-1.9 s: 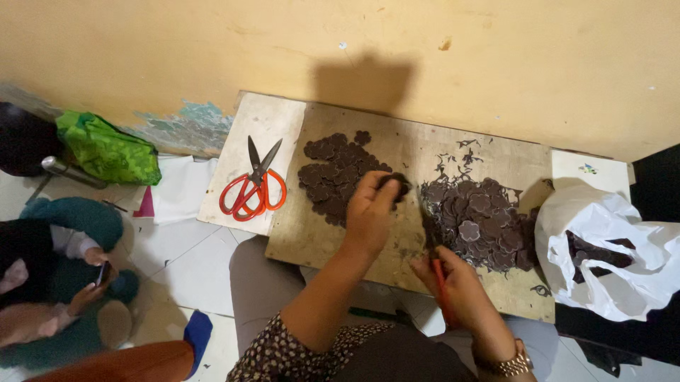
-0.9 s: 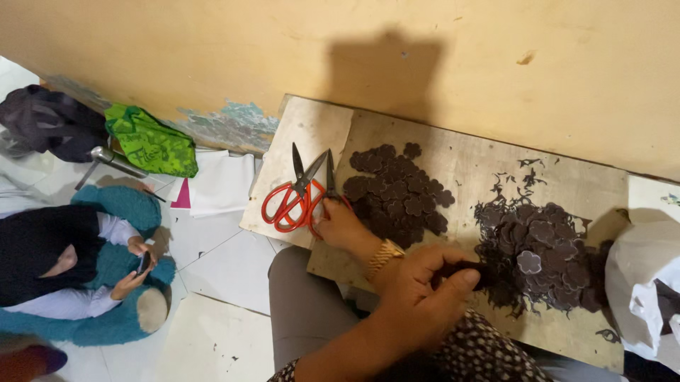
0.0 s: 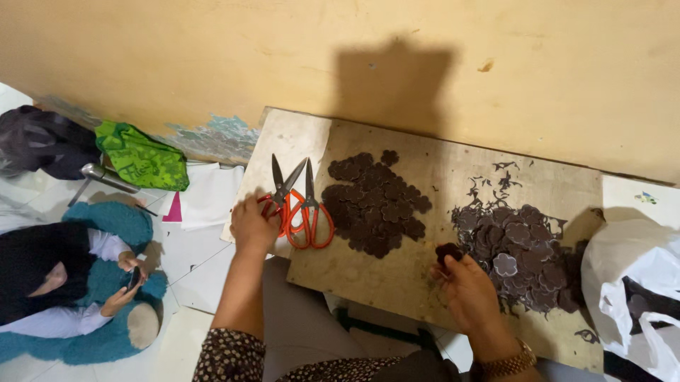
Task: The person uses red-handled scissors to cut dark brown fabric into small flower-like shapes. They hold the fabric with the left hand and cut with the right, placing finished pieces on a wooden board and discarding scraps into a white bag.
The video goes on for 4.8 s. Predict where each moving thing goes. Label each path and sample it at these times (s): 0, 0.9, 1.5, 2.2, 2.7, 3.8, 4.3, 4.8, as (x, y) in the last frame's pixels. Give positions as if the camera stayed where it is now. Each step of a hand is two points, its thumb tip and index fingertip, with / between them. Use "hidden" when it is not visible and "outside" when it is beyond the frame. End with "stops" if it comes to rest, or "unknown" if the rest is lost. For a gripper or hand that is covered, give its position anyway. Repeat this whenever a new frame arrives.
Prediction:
large red-handled scissors: (278, 198) (322, 213) (394, 246) (553, 268) (539, 267) (577, 328) (591, 351) (611, 338)
dark brown fabric flower piece: (449, 254) (428, 258) (428, 258) (428, 258) (428, 258) (426, 252) (467, 238) (554, 245)
left hand: (274, 213)/(255, 188) (335, 250)/(341, 198) (380, 288)/(412, 226) (510, 275)/(534, 266) (494, 270)/(516, 269) (429, 262)/(421, 244) (467, 246)/(463, 218) (541, 243)/(531, 226)
right hand: (450, 255)/(442, 249) (427, 268)/(432, 254) (415, 283)/(397, 271) (560, 297)/(546, 278) (580, 307)/(538, 287) (621, 355)/(528, 332) outside/(516, 349) (623, 379)/(523, 305)

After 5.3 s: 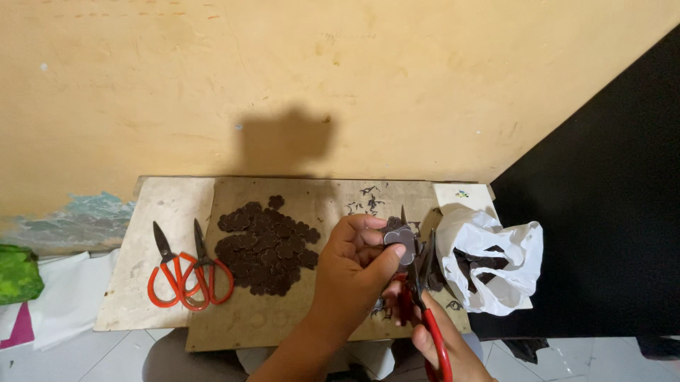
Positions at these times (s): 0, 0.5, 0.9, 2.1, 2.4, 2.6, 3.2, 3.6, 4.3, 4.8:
large red-handled scissors: (415, 289) (414, 290) (419, 298) (406, 295) (406, 296) (407, 294) (406, 302) (406, 302) (411, 304) (412, 297)
dark brown fabric flower piece: (399, 245) (397, 255) (398, 264) (385, 262) (386, 262) (389, 263) (391, 266) (390, 267) (397, 276) (394, 269)
left hand: (396, 252)/(381, 227) (388, 254)/(390, 239) (397, 268)/(390, 239) (388, 266)/(387, 260) (389, 270)/(386, 259) (392, 274)/(386, 262) (391, 275)/(382, 257) (390, 276)/(383, 261) (394, 282)/(389, 281) (388, 273)/(383, 275)
right hand: (421, 323)/(390, 290) (422, 325)/(389, 289) (426, 328)/(387, 300) (400, 320)/(384, 294) (400, 324)/(388, 301) (404, 323)/(386, 301) (408, 333)/(385, 314) (406, 330)/(381, 309) (422, 332)/(386, 316) (422, 320)/(386, 301)

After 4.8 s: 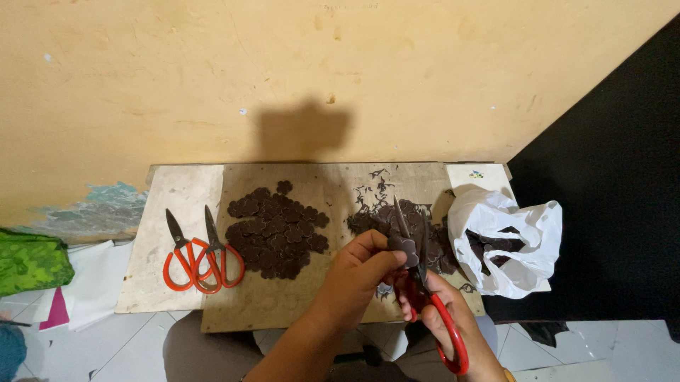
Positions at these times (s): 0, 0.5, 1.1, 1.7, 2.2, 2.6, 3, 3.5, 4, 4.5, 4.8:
large red-handled scissors: (422, 280) (417, 281) (421, 281) (422, 279) (423, 277) (423, 279) (434, 280) (407, 270) (420, 281) stops
left hand: (397, 256)/(392, 258) (399, 254)/(395, 249) (402, 252)/(397, 254) (406, 247)/(399, 251) (405, 244)/(400, 250) (404, 246)/(399, 249) (399, 244)/(394, 245) (390, 242)/(389, 240) (391, 247)/(392, 249) (399, 251)/(398, 251) (400, 251)/(399, 253)
right hand: (431, 303)/(396, 284) (425, 302)/(393, 286) (430, 306)/(391, 277) (428, 303)/(394, 274) (422, 296)/(395, 264) (424, 296)/(397, 276) (435, 285)/(411, 291) (396, 290)/(394, 282) (429, 302)/(394, 295) (430, 308)/(394, 299) (431, 308)/(395, 303)

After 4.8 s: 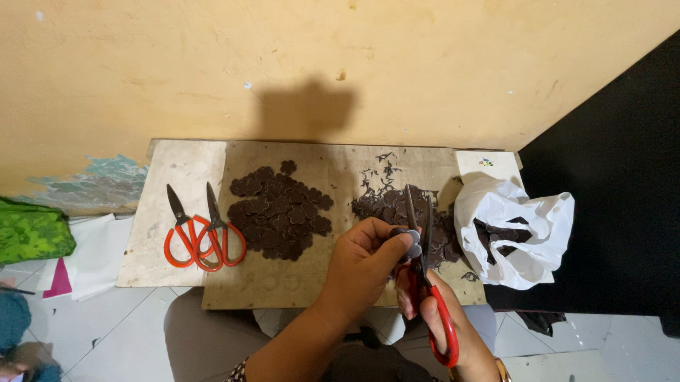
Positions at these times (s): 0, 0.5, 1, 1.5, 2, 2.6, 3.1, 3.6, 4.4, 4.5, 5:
dark brown fabric flower piece: (408, 243) (404, 243) (396, 236) (392, 228) (397, 231) stops
left hand: (405, 238)/(404, 239) (403, 238)/(402, 240) (395, 230)/(395, 232) (391, 229)/(401, 220) (398, 234)/(395, 231) (402, 237)/(395, 239) (401, 235)/(395, 238) (399, 234)/(392, 236) (403, 237)/(394, 220) (404, 240)/(391, 219) (401, 240)/(388, 216)
right hand: (435, 296)/(397, 289) (431, 291)/(405, 300) (419, 288)/(405, 297) (425, 290)/(399, 289) (421, 295)/(393, 286) (421, 293)/(391, 285) (421, 288)/(391, 287) (418, 292)/(398, 295) (418, 293)/(392, 274) (417, 295)/(395, 279) (417, 291)/(393, 283)

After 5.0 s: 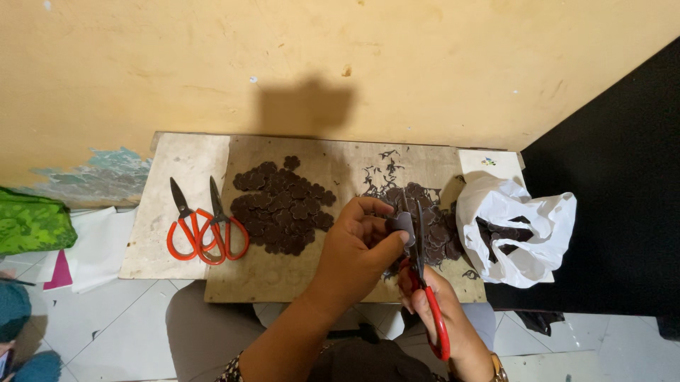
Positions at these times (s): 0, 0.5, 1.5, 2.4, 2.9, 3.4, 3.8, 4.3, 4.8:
dark brown fabric flower piece: (403, 228) (404, 230) (402, 234) (401, 236) (400, 236) (402, 237) (403, 238) (403, 241) (399, 242)
left hand: (404, 237)/(391, 213) (406, 238)/(391, 214) (403, 241)/(387, 217) (403, 244)/(385, 218) (402, 244)/(384, 219) (403, 245)/(385, 221) (404, 246)/(392, 222) (400, 250)/(391, 237) (398, 245)/(394, 241)
right hand: (418, 288)/(395, 280) (420, 291)/(397, 287) (422, 295)/(398, 294) (421, 299)/(405, 294) (421, 297)/(400, 292) (422, 297)/(397, 289) (424, 301)/(394, 292) (421, 299)/(395, 287) (425, 301)/(399, 297)

